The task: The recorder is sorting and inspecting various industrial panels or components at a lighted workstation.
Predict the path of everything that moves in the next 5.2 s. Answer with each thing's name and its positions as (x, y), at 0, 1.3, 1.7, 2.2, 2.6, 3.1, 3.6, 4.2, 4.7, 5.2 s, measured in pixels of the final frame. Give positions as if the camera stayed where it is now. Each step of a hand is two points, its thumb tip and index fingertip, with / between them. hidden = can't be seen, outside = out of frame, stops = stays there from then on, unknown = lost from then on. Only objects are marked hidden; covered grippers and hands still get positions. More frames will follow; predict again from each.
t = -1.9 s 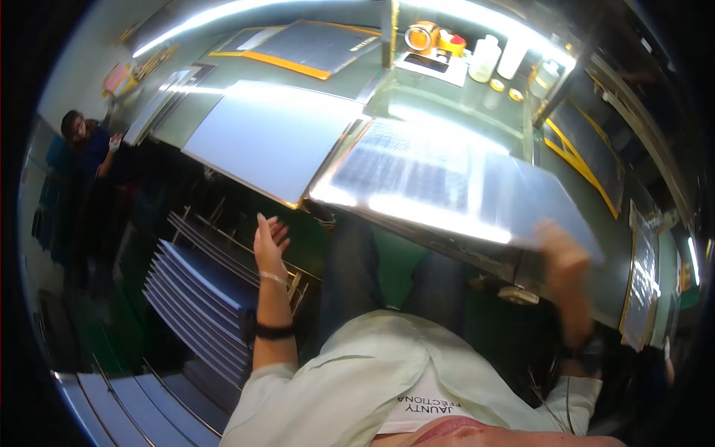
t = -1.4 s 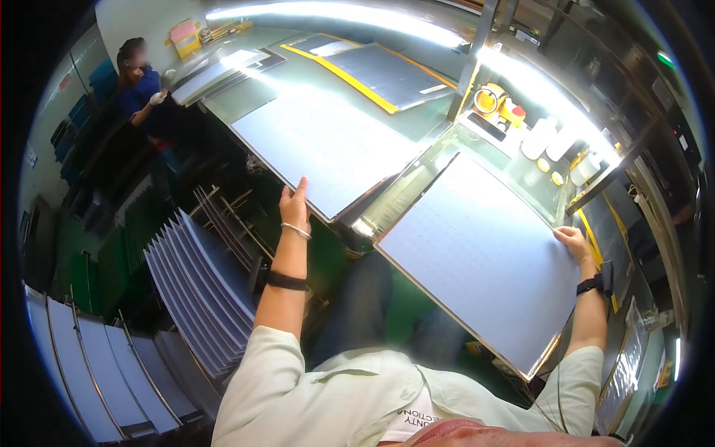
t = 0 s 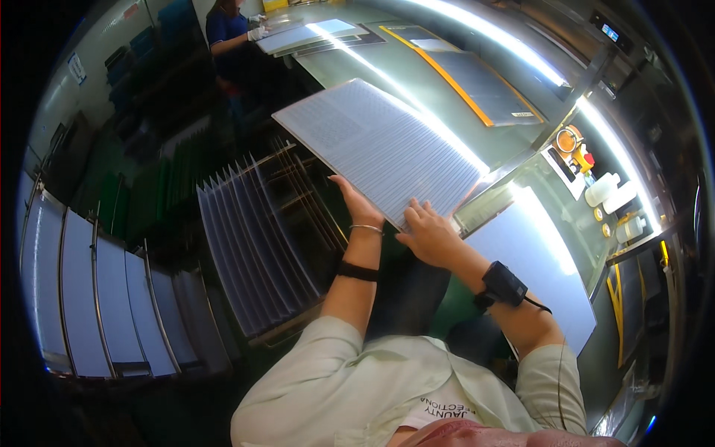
pale blue copper-edged panel: (378, 151) (326, 137) (247, 203) (227, 223) (265, 225) (279, 223) (282, 209) stops
transparent patterned film: (378, 151) (334, 109) (425, 182) (502, 259) (530, 291) (530, 291) (532, 290) (534, 286) (537, 286) (541, 286)
left hand: (329, 177)/(355, 162) (314, 164)/(304, 150) (146, 240)/(142, 223) (182, 209)/(179, 201) (241, 205)/(239, 195) (251, 199)/(251, 189) (255, 183)/(260, 176) (258, 185)/(260, 180) (264, 178)/(263, 177) (264, 175)/(261, 174)
right hand: (403, 237)/(412, 215) (403, 158)/(398, 151) unknown

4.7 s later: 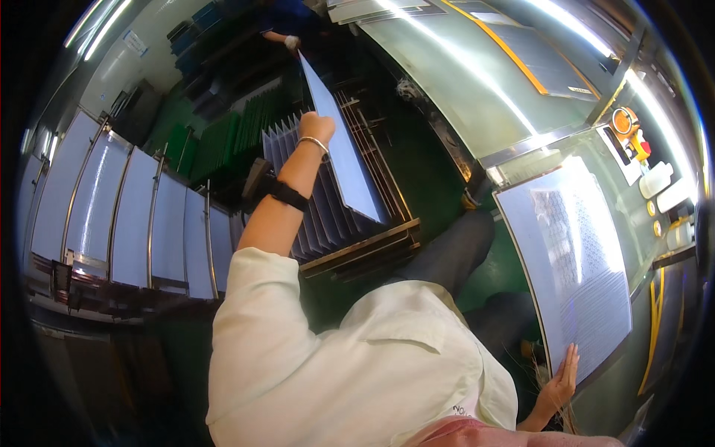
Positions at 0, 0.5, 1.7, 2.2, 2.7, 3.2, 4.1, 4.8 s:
transparent patterned film: (579, 266) (582, 266) (586, 264) (579, 266) (581, 288) (611, 263) (563, 288) (569, 296)
left hand: (325, 120)/(325, 120) (325, 117)/(323, 117) (348, 131)/(335, 129) (489, 153)/(477, 190) (515, 181)/(488, 199) (538, 173)/(538, 179) (526, 163)/(520, 161) (562, 155)/(560, 157)
right hand: (567, 363)/(573, 347) (568, 362)/(572, 347) (576, 362)/(582, 347) (580, 374)/(588, 351) (578, 380)/(583, 362) (639, 364)/(648, 346) (566, 405)/(565, 404) (566, 404)/(562, 410)

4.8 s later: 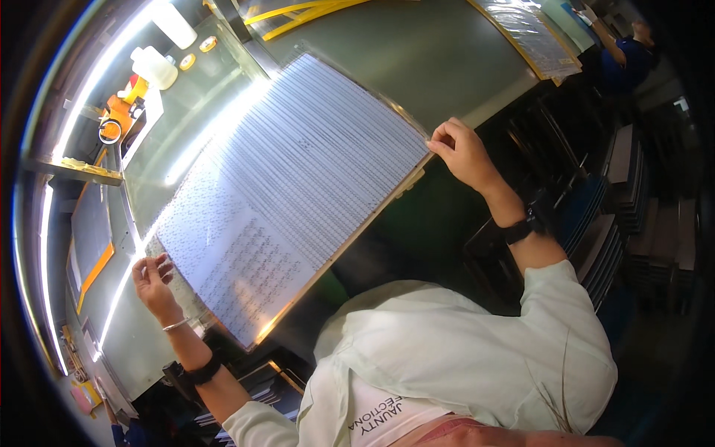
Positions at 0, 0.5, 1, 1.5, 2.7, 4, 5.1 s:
pale blue copper-edged panel: (285, 201) (285, 201) (285, 201) (285, 201) (271, 205) hidden hidden
left hand: (148, 261)/(151, 259) (174, 248)/(153, 239) (177, 243)/(167, 226) (180, 233)/(162, 230) (243, 326)/(227, 336) (192, 295)/(169, 296) (183, 303)/(165, 303)
right hand: (430, 145)/(440, 145) (439, 144)/(448, 144) (439, 141)/(448, 142) (369, 93)/(344, 82) (450, 156)/(437, 135) unknown

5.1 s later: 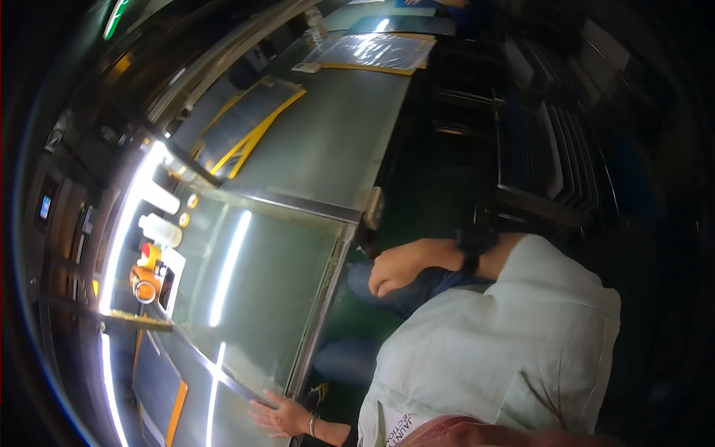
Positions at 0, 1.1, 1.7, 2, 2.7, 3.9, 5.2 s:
left hand: (268, 394)/(252, 404) (259, 410)/(242, 411) (263, 406)/(248, 400) (256, 397)/(241, 407) (258, 409)/(243, 403) (246, 409)/(230, 409) (247, 414)/(232, 416)
right hand: (382, 297)/(378, 295) (492, 294)/(492, 295) (492, 298)/(491, 300) (491, 296)/(490, 298) (483, 274)/(484, 275) (488, 243)/(489, 237) (502, 246)/(503, 243)

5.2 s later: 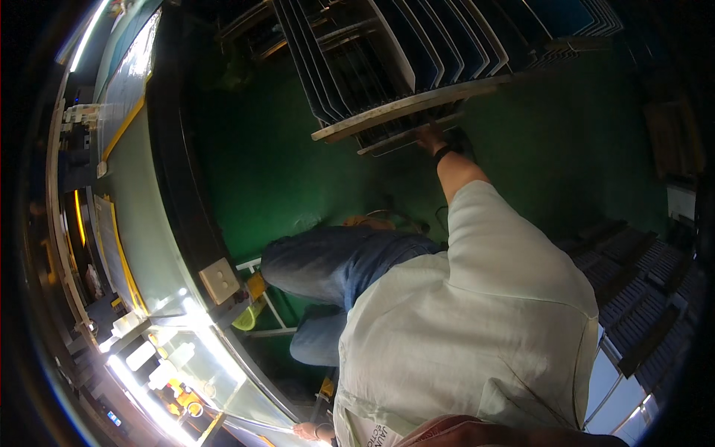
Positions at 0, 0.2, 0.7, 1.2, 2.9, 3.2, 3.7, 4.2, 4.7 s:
right hand: (420, 125)/(421, 119) (437, 120)/(438, 108) (454, 110)/(454, 110) (448, 118)/(451, 116) (342, 229)/(347, 231) (342, 228)/(348, 228) (344, 226)/(349, 221) (349, 247)/(352, 231) (346, 262)/(349, 232)

